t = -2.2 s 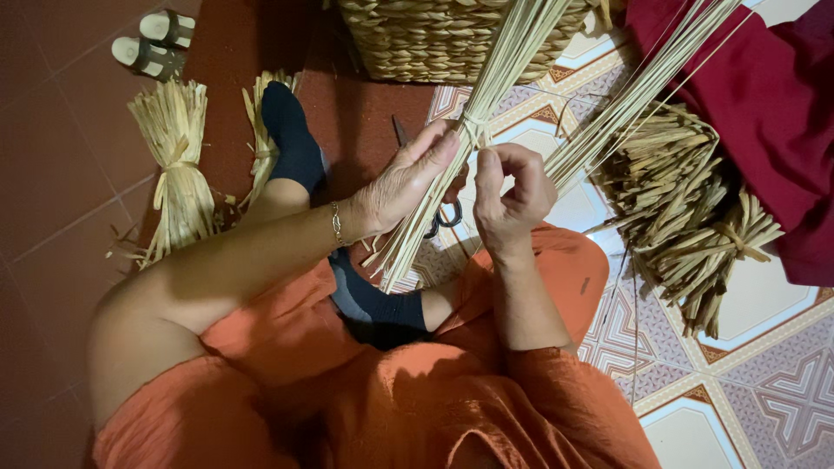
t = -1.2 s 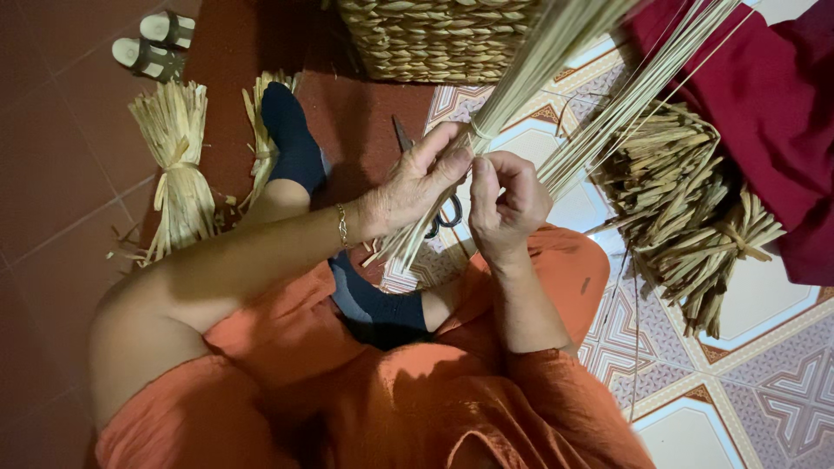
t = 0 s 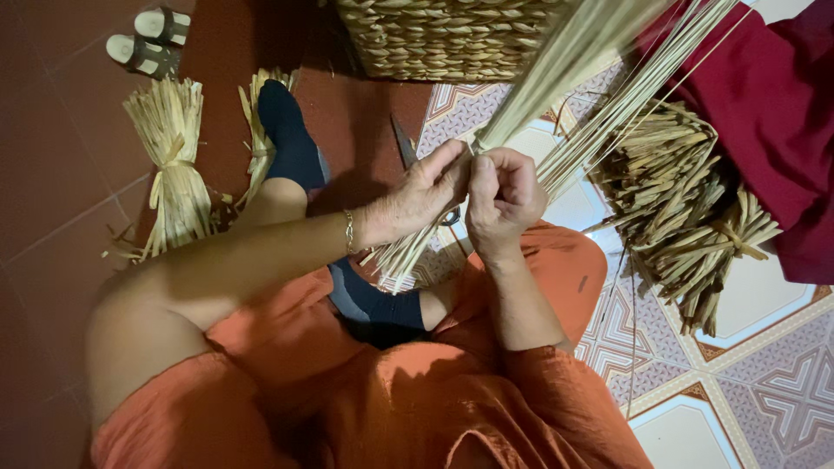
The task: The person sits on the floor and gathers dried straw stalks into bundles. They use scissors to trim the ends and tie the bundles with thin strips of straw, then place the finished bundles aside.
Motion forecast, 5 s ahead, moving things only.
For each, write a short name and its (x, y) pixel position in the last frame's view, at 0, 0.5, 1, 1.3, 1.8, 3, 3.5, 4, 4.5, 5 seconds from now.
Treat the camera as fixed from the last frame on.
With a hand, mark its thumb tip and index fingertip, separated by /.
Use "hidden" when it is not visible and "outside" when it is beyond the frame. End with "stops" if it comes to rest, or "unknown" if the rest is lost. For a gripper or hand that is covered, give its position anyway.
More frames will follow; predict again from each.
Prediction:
tied bundle of pale straw stalks: (485, 141) (479, 137) (481, 140) (475, 134) (434, 99) (437, 71) (462, 80) (511, 72) (447, 23) (752, 141)
left hand: (470, 160)/(475, 161) (462, 150)/(478, 154) (467, 155)/(476, 164) (462, 148)/(476, 150) (426, 109)/(453, 115) (427, 117)/(409, 82) (451, 163)/(449, 159) (458, 172)/(450, 138) (421, 120)/(417, 101) (428, 144)/(440, 111)
right hand: (483, 158)/(487, 158) (488, 158)/(493, 160) (488, 159)/(488, 162) (492, 156)/(492, 156) (529, 164)/(507, 121) (431, 169)/(431, 150) (446, 162)/(446, 142) (474, 149)/(470, 144) (412, 198)/(456, 116) (654, 146)/(693, 144)

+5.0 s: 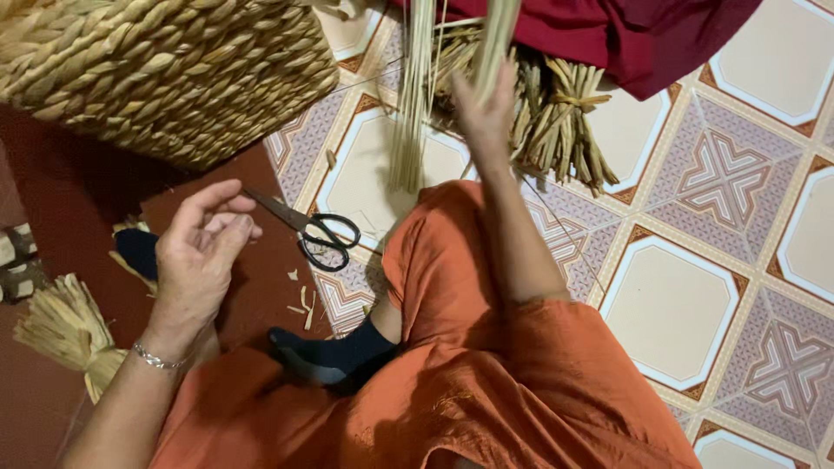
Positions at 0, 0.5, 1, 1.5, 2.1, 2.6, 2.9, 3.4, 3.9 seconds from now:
tied bundle of pale straw stalks: (495, 39) (601, 28) (587, 12) stops
loose bunch of long pale straw stalks: (416, 78) (416, 78) (416, 78) outside (362, 41) (263, 109) (256, 92) outside (43, 330)
left hand: (246, 221)/(236, 185) (253, 230)/(249, 201) (248, 230)/(247, 203) (242, 246)/(242, 221) (275, 235)/(272, 210) (344, 108)/(322, 85) (322, 125)/(290, 88) (138, 193)/(133, 118) (154, 265)/(155, 200)
right hand: (455, 77)/(487, 52) (585, 65)/(612, 46) (474, 50)/(500, 23) (409, 18)/outside unknown

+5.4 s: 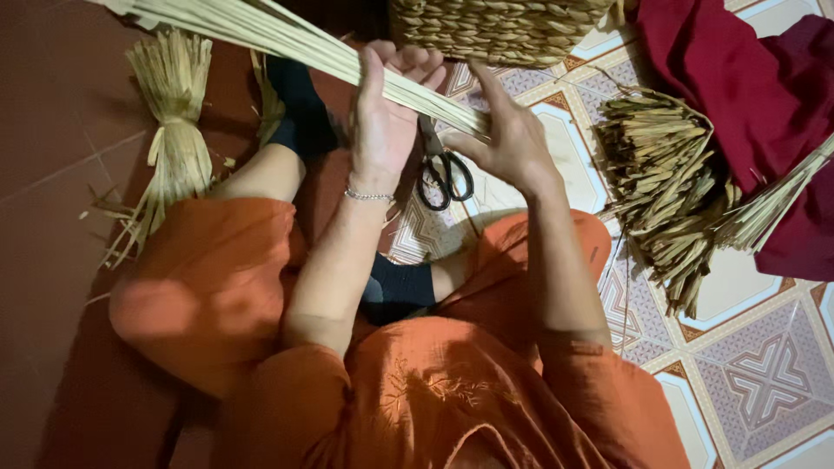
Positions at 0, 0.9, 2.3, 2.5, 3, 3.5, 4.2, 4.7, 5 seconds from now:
loose bunch of long pale straw stalks: (313, 50) (332, 55) (284, 72) (287, 94) (328, 48) (386, 71) (308, 66) (274, 61) (317, 50)
left hand: (366, 62)/(396, 55) (380, 97)/(435, 69) (385, 99)/(421, 73) (388, 101)/(425, 77) (386, 56)/(442, 37) (463, 116)/(486, 79) (402, 100)/(455, 67) (377, 98)/(427, 68) (388, 98)/(442, 68)
right hand: (451, 127)/(473, 76) (410, 87)/(433, 34) (394, 121)/(409, 71) (402, 117)/(412, 73) (465, 153)/(465, 122) (465, 153)/(455, 159) (435, 71)/(454, 20) (404, 95)/(419, 49) (412, 80)/(432, 36)

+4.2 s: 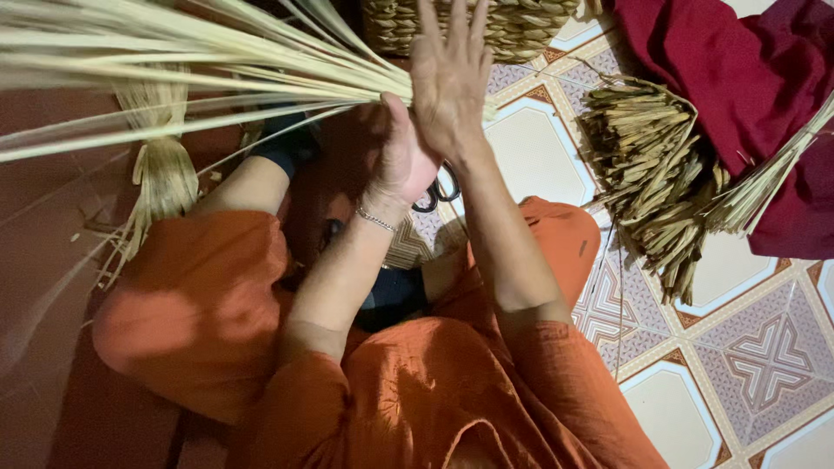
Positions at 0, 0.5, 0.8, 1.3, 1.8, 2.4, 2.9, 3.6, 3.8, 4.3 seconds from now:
loose bunch of long pale straw stalks: (274, 63) (238, 59) (283, 45) (335, 38) (363, 25) (398, 14) (340, 60) (357, 91) (352, 81) (360, 93)
left hand: (374, 93)/(428, 55) (348, 93)/(401, 58) (359, 91)/(416, 57) (372, 95)/(431, 67) (373, 91)/(430, 72) (448, 106)/(429, 70) (315, 43)/(324, 21) (334, 62)/(351, 43) (345, 81)/(362, 35) (325, 91)/(364, 40)
right hand: (406, 61)/(423, 6) (376, 87)/(390, 39) (385, 71)/(403, 24) (404, 69)/(417, 30) (416, 83)/(414, 46) (439, 88)/(442, 76) (462, 112)/(466, 100) (425, 87)/(431, 45) (375, 44)/outside (342, 70)/(360, 15)

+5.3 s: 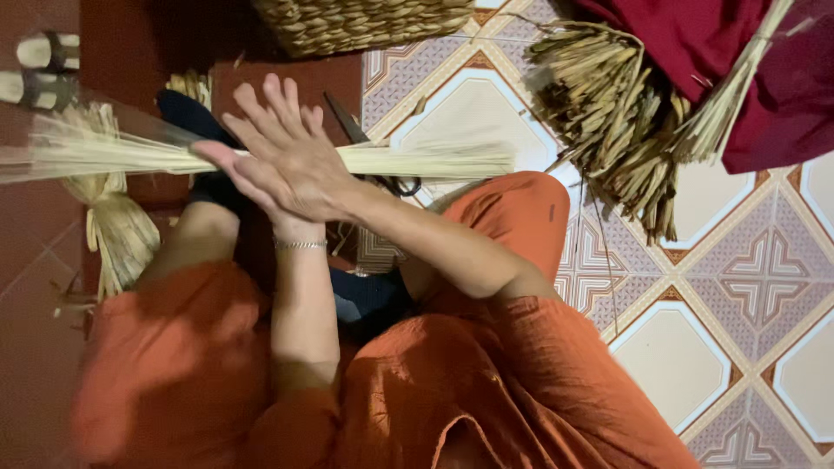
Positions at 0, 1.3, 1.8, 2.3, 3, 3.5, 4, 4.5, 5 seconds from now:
loose bunch of long pale straw stalks: (267, 159) (230, 125) (246, 105) (254, 89) (283, 82) (327, 80) (326, 87) (303, 94) (351, 65)
left hand: (203, 151)/(234, 84) (202, 111)/(235, 59) (167, 102)/(176, 47) (256, 99)/(246, 80) (250, 105)/(214, 71) (231, 139)/(215, 129) (239, 135)/(225, 126) (303, 115)/(291, 106) (307, 108)/(274, 78)
right hand: (239, 157)/(227, 102) (264, 70)/(243, 17) (372, 139)/(378, 115) (378, 106)/(388, 115) (368, 112)/(388, 116) (381, 107)/(398, 98) (386, 111)/(406, 115) (377, 108)/(394, 130) (391, 86)/(398, 106)

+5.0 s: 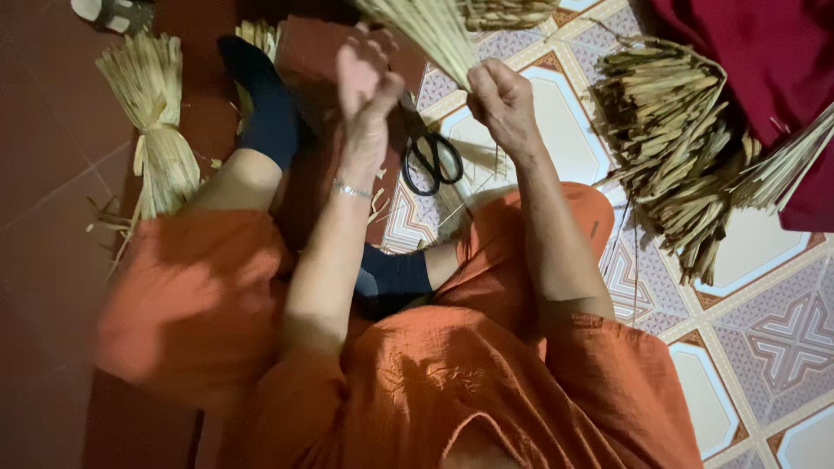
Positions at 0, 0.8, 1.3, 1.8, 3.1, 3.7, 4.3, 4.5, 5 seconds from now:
loose bunch of long pale straw stalks: (443, 42) (426, 72) (400, 79) (370, 87) (318, 5) (359, 20) (393, 29) (387, 27) (395, 25)
black-handled scissors: (421, 139) (421, 139) (421, 139) (425, 126) (444, 106) stops
right hand: (476, 71)/(477, 92) (484, 137)/(485, 113) (602, 73)/(581, 83) (449, 152)/(456, 137) (363, 122)/(375, 64) (373, 111)/(372, 81) (379, 120)/(380, 101) stops

